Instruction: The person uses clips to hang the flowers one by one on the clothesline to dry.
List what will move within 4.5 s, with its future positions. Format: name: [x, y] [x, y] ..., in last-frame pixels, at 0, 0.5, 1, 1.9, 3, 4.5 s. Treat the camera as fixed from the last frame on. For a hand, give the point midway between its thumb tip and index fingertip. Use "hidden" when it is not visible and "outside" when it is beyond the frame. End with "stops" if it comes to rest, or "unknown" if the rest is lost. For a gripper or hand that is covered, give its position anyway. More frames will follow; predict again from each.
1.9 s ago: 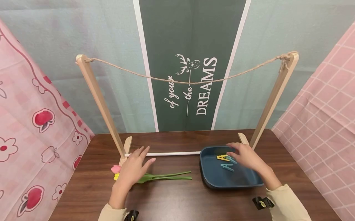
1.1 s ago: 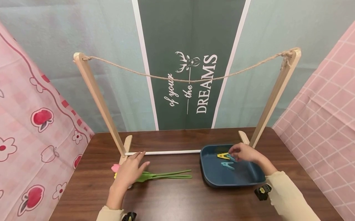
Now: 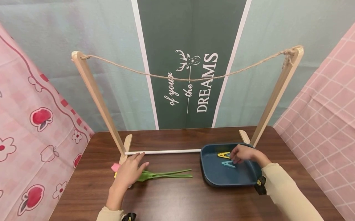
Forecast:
light blue clothespin: [229, 164] [231, 163] [231, 161] [214, 155] [196, 161] [192, 161]
left hand: [149, 160] [149, 161] [154, 161] [174, 159] [194, 168] [189, 166]
right hand: [238, 161] [239, 158] [238, 155] [222, 148] [204, 154] [202, 163]

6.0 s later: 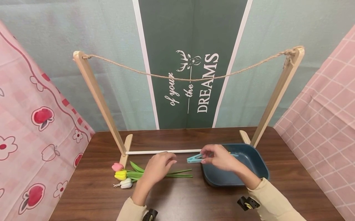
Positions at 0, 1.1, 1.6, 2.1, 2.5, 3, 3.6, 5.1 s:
light blue clothespin: [195, 159] [198, 160] [199, 160] [200, 161] [202, 159] [203, 160] stops
yellow tulip: [140, 175] [152, 174] [153, 174] [153, 174] [153, 172] [154, 166] [157, 156] [168, 123]
left hand: [179, 161] [166, 174] [164, 175] [163, 176] [162, 173] [161, 166] [162, 154] [170, 121]
right hand: [206, 161] [210, 162] [211, 162] [211, 162] [213, 161] [214, 161] stops

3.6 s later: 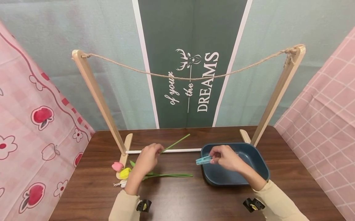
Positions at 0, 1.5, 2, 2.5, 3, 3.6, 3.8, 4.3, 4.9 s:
light blue clothespin: [204, 161] [205, 161] [205, 161] [206, 160] [206, 160] [206, 156] [205, 155] [201, 149] [197, 136]
yellow tulip: [156, 155] [167, 123] [167, 119] [168, 114] stops
left hand: [162, 154] [170, 121] [170, 115] [170, 111] stops
right hand: [215, 162] [216, 161] [217, 162] [217, 161] [217, 161] [217, 157] [217, 155] [211, 149] [209, 135]

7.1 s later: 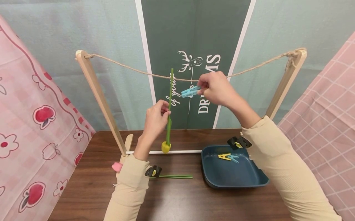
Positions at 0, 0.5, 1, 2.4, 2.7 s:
light blue clothespin: [191, 91] [189, 85] [187, 79] [184, 79] [184, 80]
right hand: [205, 89] [203, 82] [202, 74] [200, 72] [199, 74]

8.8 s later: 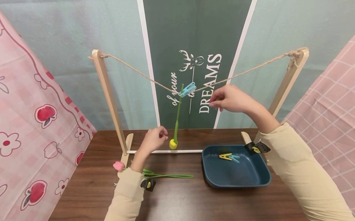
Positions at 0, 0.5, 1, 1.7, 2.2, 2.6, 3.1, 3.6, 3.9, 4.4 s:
left hand: [169, 137] [166, 152] [164, 159] [163, 163] [162, 164] [163, 165] [162, 165] [162, 164] stops
right hand: [215, 105] [220, 113] [228, 127] [236, 144] [237, 151] [237, 153] [236, 156] [237, 156] [236, 155] [236, 152]

